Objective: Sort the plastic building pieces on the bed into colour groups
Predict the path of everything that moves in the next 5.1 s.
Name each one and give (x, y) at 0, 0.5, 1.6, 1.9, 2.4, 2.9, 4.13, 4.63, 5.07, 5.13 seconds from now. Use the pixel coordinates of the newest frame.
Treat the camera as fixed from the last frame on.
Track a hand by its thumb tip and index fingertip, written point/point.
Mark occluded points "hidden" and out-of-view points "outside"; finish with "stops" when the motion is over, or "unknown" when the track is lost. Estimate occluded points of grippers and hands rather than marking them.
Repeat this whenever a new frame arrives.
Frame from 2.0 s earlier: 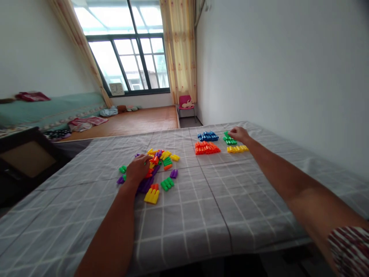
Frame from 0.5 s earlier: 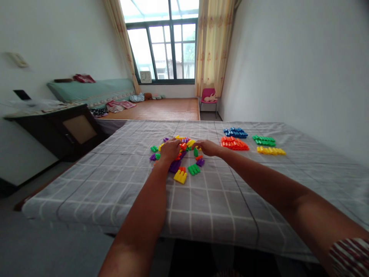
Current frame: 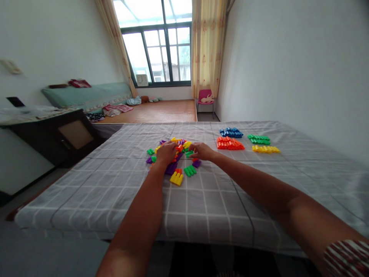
green building piece: (195, 152) (199, 153) (271, 141) (269, 141) hidden hidden hidden hidden hidden hidden
left hand: (175, 148)/(179, 147) (176, 148)/(179, 147) (173, 147)/(176, 147) (173, 147)/(176, 146) (174, 147)/(178, 147) (176, 147)/(179, 147) (170, 145)/(173, 144) (167, 150)/(172, 143) (162, 147)/(167, 142) (163, 148)/(167, 143)
right hand: (190, 158)/(190, 153) (202, 156)/(195, 153) (276, 144)/(270, 138) (272, 136)/(266, 132) (188, 151)/(190, 147) (196, 157)/(192, 152) unknown

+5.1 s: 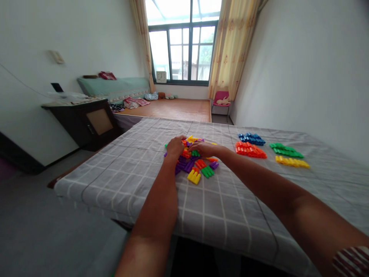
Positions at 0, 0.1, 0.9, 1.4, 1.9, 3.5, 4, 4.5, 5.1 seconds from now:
green building piece: (195, 154) (195, 154) (287, 137) (293, 145) hidden hidden hidden hidden hidden
green building piece: hidden hidden hidden hidden hidden hidden hidden (202, 146) (288, 145)
right hand: (199, 153)/(190, 153) (199, 154)/(190, 155) (286, 142)/(287, 140) (294, 145)/(292, 145) (214, 170)/(207, 168) unknown

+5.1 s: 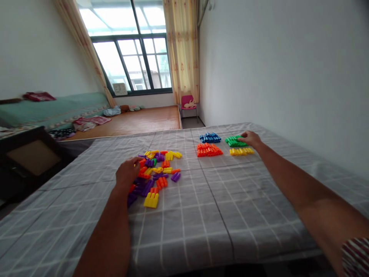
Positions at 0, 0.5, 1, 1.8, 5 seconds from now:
green building piece: (155, 161) (155, 161) (155, 161) (175, 154) hidden
green building piece: (134, 181) (134, 181) (134, 181) (134, 181) (245, 140)
left hand: (138, 162)/(142, 159) (135, 162)/(140, 159) (126, 159)/(131, 153) (131, 160)/(136, 155) (126, 170)/(127, 166)
right hand: (237, 139)/(241, 138) (240, 136)/(242, 140) (165, 161)/(161, 161) (175, 157)/(177, 153) (247, 138)/(247, 140)

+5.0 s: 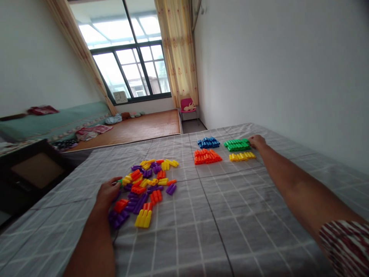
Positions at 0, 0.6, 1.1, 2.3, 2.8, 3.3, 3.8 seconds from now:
green building piece: (121, 182) (121, 182) (122, 192) (162, 168) (169, 175) (249, 143) (246, 144)
purple building piece: hidden hidden hidden (154, 165) (138, 163) (126, 165) (132, 170)
left hand: (121, 183)/(122, 179) (120, 184)/(123, 177) (102, 182)/(104, 173) (159, 175)/(158, 166) (142, 165)/(142, 168) (130, 165)/(131, 168) (150, 177)/(148, 170)
right hand: (248, 141)/(248, 143) (199, 143)/(197, 142) (129, 189)/(121, 194) (163, 173)/(166, 167) (171, 179)/(173, 176) (253, 143)/(255, 145) (246, 135)/(244, 134)

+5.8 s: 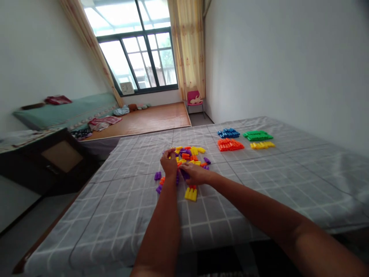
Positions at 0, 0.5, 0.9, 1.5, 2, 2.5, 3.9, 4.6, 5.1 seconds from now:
purple building piece: (185, 173) (229, 159) (231, 159) (231, 161) (232, 159) (235, 157) (237, 162) stops
purple building piece: (187, 176) (231, 162) stops
orange building piece: (198, 174) (198, 174) (198, 174) (198, 174) (198, 174) (198, 174) (198, 174) (204, 179) (237, 137)
small orange building piece: (191, 181) (191, 181) (191, 181) (191, 181) (191, 181) (191, 181) hidden (190, 179) (191, 170)
left hand: (172, 153)/(175, 150) (176, 156)/(179, 153) (196, 155)/(199, 154) (236, 167)/(230, 161) (233, 165)/(230, 160) (235, 165)/(226, 159) (206, 168)/(205, 166) (192, 178)/(192, 173) (195, 171)/(193, 167)
right hand: (187, 181)/(178, 171) (231, 167)/(224, 155) (232, 168)/(227, 156) (229, 157)/(228, 156) (232, 155)/(227, 156) (235, 152)/(233, 153) (238, 155)/(234, 154) (203, 189)/(199, 179) (232, 140)/(234, 136)

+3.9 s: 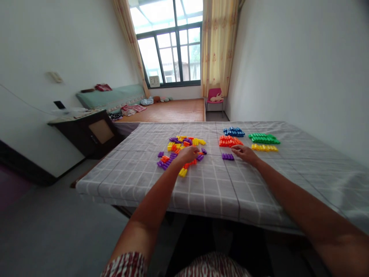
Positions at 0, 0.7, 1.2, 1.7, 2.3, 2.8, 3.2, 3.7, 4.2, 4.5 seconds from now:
orange building piece: (193, 162) (195, 164) (235, 134) (230, 135) (242, 140) hidden hidden hidden hidden hidden
orange building piece: hidden hidden hidden hidden hidden (195, 146) (194, 146) (232, 131) (243, 136) (244, 137)
left hand: (199, 155)/(199, 154) (186, 161)/(188, 157) (190, 156)/(190, 154) (189, 156)/(190, 154) (189, 155)/(189, 153) (186, 154)/(187, 152) stops
right hand: (231, 150)/(230, 150) (192, 171)/(192, 163) (229, 136)/(233, 133) (230, 136)/(234, 132) (241, 139)/(244, 140) (221, 137)/(222, 137) (192, 148)/(192, 146) (228, 132)/(229, 129) (243, 138)/(243, 135) (243, 140)/(243, 139)

